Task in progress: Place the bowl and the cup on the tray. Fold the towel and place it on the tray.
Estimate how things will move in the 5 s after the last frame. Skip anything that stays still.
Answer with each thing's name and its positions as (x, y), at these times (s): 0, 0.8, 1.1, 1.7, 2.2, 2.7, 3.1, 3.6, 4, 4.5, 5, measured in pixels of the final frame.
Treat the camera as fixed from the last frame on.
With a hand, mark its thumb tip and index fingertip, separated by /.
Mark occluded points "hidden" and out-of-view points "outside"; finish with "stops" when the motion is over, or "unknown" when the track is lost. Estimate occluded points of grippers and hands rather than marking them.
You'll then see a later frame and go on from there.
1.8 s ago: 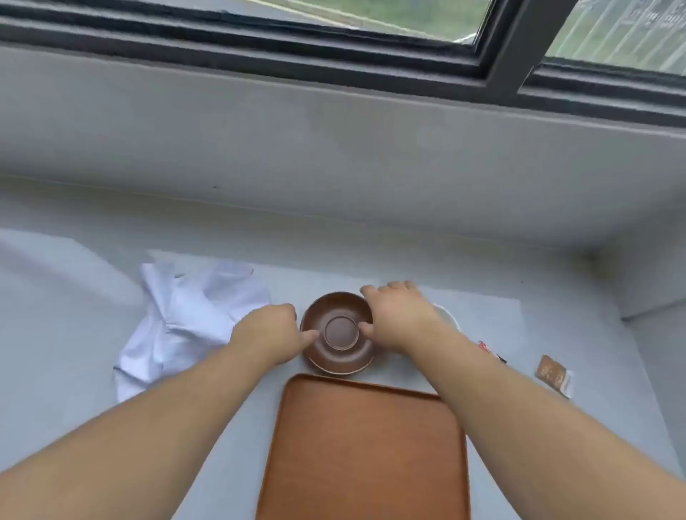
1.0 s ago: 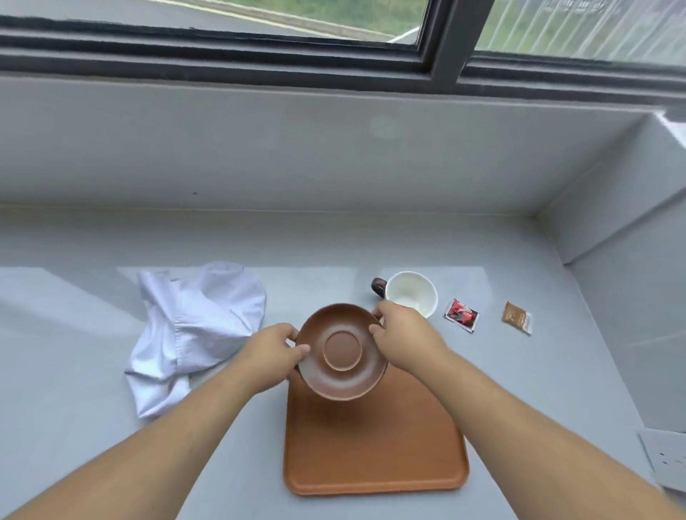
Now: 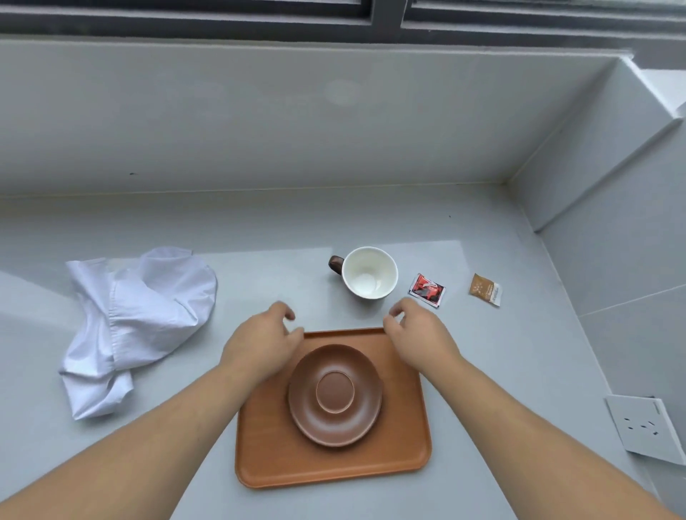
brown cup with white interior: (370, 273) (346, 329) (337, 381) (334, 388) (339, 393) stops
white towel: (134, 319) (134, 319) (134, 319) (134, 319) (144, 313) (145, 326) (63, 302) (20, 187) (36, 180) (21, 222) (94, 383)
left hand: (299, 327)/(291, 320) (311, 336)/(305, 337) (295, 392)/(289, 398) (295, 396)/(285, 395) (91, 367)/(61, 357) (105, 351)/(113, 337) outside outside outside outside outside
right hand: (389, 316)/(393, 317) (376, 328)/(370, 320) (366, 379)/(362, 367) (355, 384)/(365, 378) (190, 340)/(194, 331) (126, 295)/(124, 295) outside/(19, 218) (81, 131)/(66, 120) (94, 31)/(110, 46) (143, 202)/(122, 193) (219, 426)/(209, 430)

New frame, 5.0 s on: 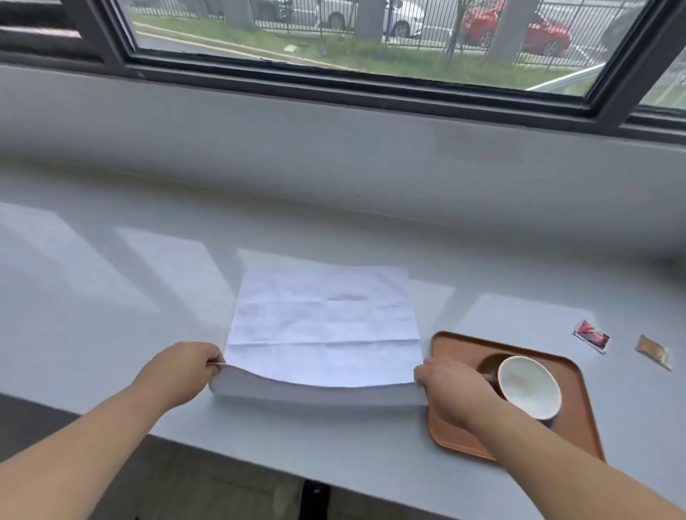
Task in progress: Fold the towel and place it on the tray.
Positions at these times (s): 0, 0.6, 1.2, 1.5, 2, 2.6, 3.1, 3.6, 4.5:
white towel: (324, 330) (315, 299) (314, 294) (316, 296) (319, 273) (319, 270) (318, 288) (312, 287) (372, 279)
left hand: (209, 365)/(215, 376) (231, 278)/(234, 281) (255, 295)/(238, 288) (239, 339)/(240, 324) (244, 269)/(232, 278) (259, 304)/(255, 293) (239, 292)/(237, 299) (240, 285)/(229, 294) (404, 286)/(399, 267)
right hand: (437, 381)/(422, 384) (399, 260)/(400, 266) (386, 282)/(393, 275) (404, 327)/(398, 319) (402, 258)/(412, 263) (397, 289)/(393, 280) (403, 289)/(406, 293) (397, 284)/(406, 291) (405, 280)/(395, 280)

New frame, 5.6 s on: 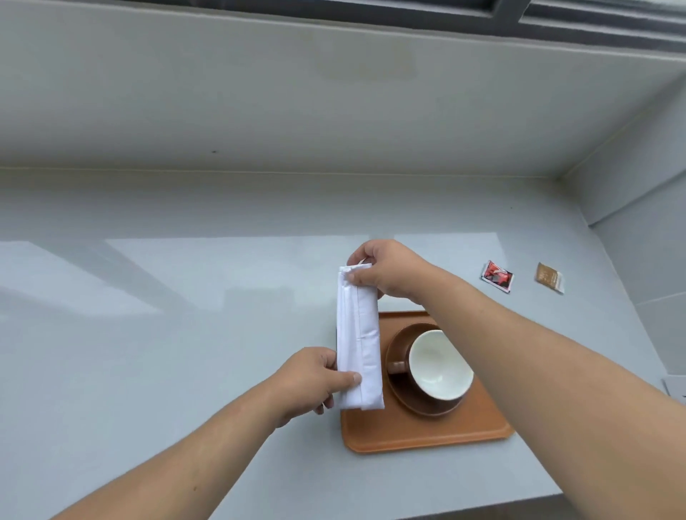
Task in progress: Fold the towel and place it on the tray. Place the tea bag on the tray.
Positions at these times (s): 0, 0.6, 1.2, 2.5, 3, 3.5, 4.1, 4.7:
white towel: (359, 338) (359, 382) (360, 381) (359, 386) (360, 327) stops
red tea bag packet: (497, 276) (497, 276) (497, 276) (497, 276) (497, 276) (497, 269) (460, 320) (447, 327)
tan and white packet: (550, 278) (550, 278) (550, 278) (550, 278) (551, 275) (552, 272) (494, 319) (482, 327)
left hand: (354, 379)/(347, 384) (359, 415)/(332, 429) (357, 417)/(329, 434) (380, 423)/(334, 428) (503, 279)/(485, 270) (511, 275)/(497, 270) (466, 316)/(464, 312) (455, 321)/(432, 306)
right hand: (349, 275)/(352, 269) (353, 321)/(353, 309) (357, 375)/(364, 377) (359, 333)/(364, 344) (538, 271)/(533, 256) (549, 274)/(558, 273) (501, 314)/(492, 313) (476, 326)/(503, 313)

